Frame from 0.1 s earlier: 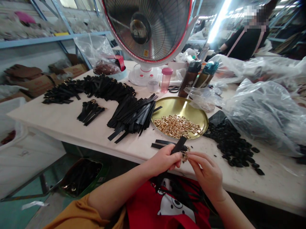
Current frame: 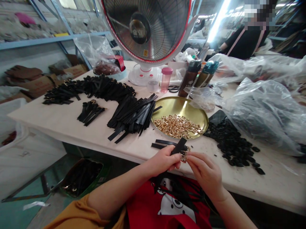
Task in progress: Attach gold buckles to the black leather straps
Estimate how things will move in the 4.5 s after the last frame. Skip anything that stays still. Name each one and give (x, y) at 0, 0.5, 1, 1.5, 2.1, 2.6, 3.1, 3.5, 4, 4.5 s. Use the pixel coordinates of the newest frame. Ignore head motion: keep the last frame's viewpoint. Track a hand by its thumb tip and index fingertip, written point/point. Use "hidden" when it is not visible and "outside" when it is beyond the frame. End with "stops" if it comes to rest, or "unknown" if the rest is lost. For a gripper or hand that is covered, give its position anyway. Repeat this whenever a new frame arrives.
black leather strap: (177, 149) (178, 153) (177, 153) (181, 154) (178, 156) (177, 155) (181, 162) (183, 166) (179, 161) (185, 168)
gold buckle: (184, 157) (184, 160) (184, 160) (185, 163) (184, 163) (183, 163) (185, 169) (185, 173) (184, 170) (182, 167)
left hand: (185, 156)/(182, 157) (185, 161)/(181, 162) (185, 160)/(181, 161) (185, 160)/(181, 163) (184, 162)/(180, 165) (180, 163)/(179, 165) (183, 170)/(185, 169) (183, 172)/(181, 172) (182, 170)/(182, 170) (182, 171)/(178, 171)
right hand: (190, 162)/(185, 159) (188, 163)/(186, 165) (187, 161)/(186, 162) (187, 163)/(186, 165) (184, 166)/(185, 168) (183, 168)/(182, 163) (187, 164)/(186, 174) (183, 164)/(185, 177) (185, 168)/(186, 174) (183, 170)/(183, 170)

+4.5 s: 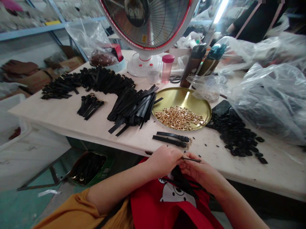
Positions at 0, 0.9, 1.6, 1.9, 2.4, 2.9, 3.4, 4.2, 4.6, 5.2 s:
black leather strap: (186, 159) (175, 142) (179, 149) (183, 150) (184, 148) (185, 149) (188, 152) (187, 138) (181, 140) (180, 146)
gold buckle: (183, 158) (183, 147) (181, 146) (187, 146) (184, 148) (180, 150) (183, 146) (186, 140) (186, 142) (187, 146)
left hand: (184, 161)/(179, 162) (179, 147)/(177, 152) (179, 151)/(180, 157) (181, 155)/(181, 159) (182, 152)/(179, 157) (182, 154)/(176, 159) (184, 154)/(188, 150) (186, 140)/(185, 143) (181, 144)/(179, 146) (179, 148)/(179, 151)
right hand: (185, 161)/(185, 161) (186, 147)/(185, 149) (184, 145)/(183, 145) (189, 145)/(189, 145) (187, 148)/(182, 149) (185, 151)/(186, 153) (198, 154)/(194, 152) (198, 136)/(194, 133) (192, 142)/(191, 139) (189, 146)/(189, 148)

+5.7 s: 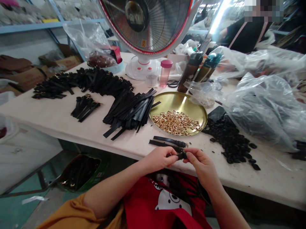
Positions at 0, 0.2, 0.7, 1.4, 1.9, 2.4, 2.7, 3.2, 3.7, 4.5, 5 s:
black leather strap: (180, 155) (180, 153) (180, 154) (177, 158) (176, 160) (175, 160) (175, 164) (177, 163) (175, 174) (182, 200) (193, 216)
gold buckle: (185, 153) (185, 152) (185, 152) (179, 157) (180, 160) (185, 156) (187, 159) (183, 161) hidden hidden hidden
left hand: (178, 158)/(177, 161) (179, 155)/(178, 158) (179, 159)/(182, 154) (174, 161)/(174, 157) (177, 161)/(173, 159) (177, 165)/(176, 163) (180, 171)/(179, 164) (179, 170)/(178, 167) (176, 178)/(179, 174) (184, 211)/(179, 211) (190, 226)/(181, 226)
right hand: (187, 153)/(185, 152) (187, 153)/(185, 151) (188, 152)/(185, 151) (184, 158)/(180, 157) (181, 158)/(178, 163) (183, 155)/(186, 158) (182, 159)/(182, 155) (184, 161)/(186, 159) (181, 175)/(180, 175) (194, 202)/(192, 199) (200, 220)/(197, 215)

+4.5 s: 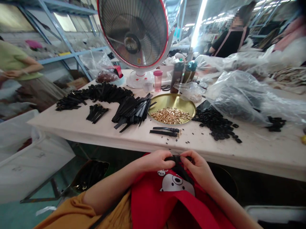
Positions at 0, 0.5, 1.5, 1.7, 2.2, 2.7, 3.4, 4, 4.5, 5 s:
black leather strap: (174, 159) (182, 167) (178, 153) (174, 145) (171, 140) stops
left hand: (175, 163)/(172, 167) (179, 171)/(174, 176) (176, 153)/(174, 159) (174, 146)/(172, 151) (169, 138)/(166, 144) (167, 141)/(165, 145) (169, 143)/(167, 147) (168, 141)/(164, 147) (170, 144)/(168, 147) (170, 142)/(169, 146)
right hand: (182, 158)/(182, 159) (186, 168)/(185, 168) (182, 151)/(182, 154) (178, 143)/(179, 146) (174, 139)/(175, 142) (173, 141)/(173, 144) (174, 143)/(173, 143) (174, 142)/(173, 142) (175, 140)/(175, 140) (175, 141)/(174, 139)

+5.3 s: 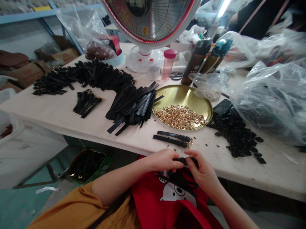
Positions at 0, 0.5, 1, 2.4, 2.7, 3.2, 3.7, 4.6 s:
black leather strap: (181, 160) (183, 164) (183, 160) (181, 163) (180, 159) (183, 164) (180, 159) (181, 167)
left hand: (182, 166)/(178, 169) (182, 163)/(181, 172) (185, 164)/(182, 168) (182, 169)/(182, 168) (179, 162)/(179, 163) (184, 163)/(179, 164) (183, 165)/(182, 163) (179, 170)/(176, 171)
right hand: (188, 159)/(185, 154) (189, 160)/(188, 163) (190, 158)/(187, 157) (186, 167)/(179, 160) (187, 161)/(184, 158) (188, 164)/(186, 166) (188, 162)/(186, 162) (186, 170)/(183, 169)

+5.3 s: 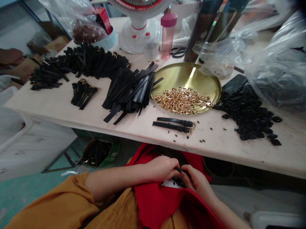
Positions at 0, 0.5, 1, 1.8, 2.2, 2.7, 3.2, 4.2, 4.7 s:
black leather strap: (179, 170) (181, 166) (179, 123) (170, 117) stops
black leather strap: hidden hidden hidden (129, 77) (190, 128) (187, 131) (182, 136) (178, 128) (177, 131)
small black leather loop: hidden hidden hidden hidden hidden hidden (228, 115) (189, 124) (184, 128)
left hand: (179, 174)/(179, 171) (181, 170)/(182, 171) (175, 125)/(175, 121) (133, 87)/(133, 90) (178, 123)/(181, 121) (196, 116)/(197, 116) (189, 126)/(194, 122) (179, 128)/(179, 136) (177, 133)/(183, 128)
right hand: (183, 172)/(180, 173) (186, 167)/(184, 168) (192, 125)/(194, 122) (199, 124)/(197, 124) (198, 136)/(188, 138) (221, 121)/(215, 119) (229, 117)/(229, 116) (191, 124)/(188, 121) (184, 127)/(184, 127)

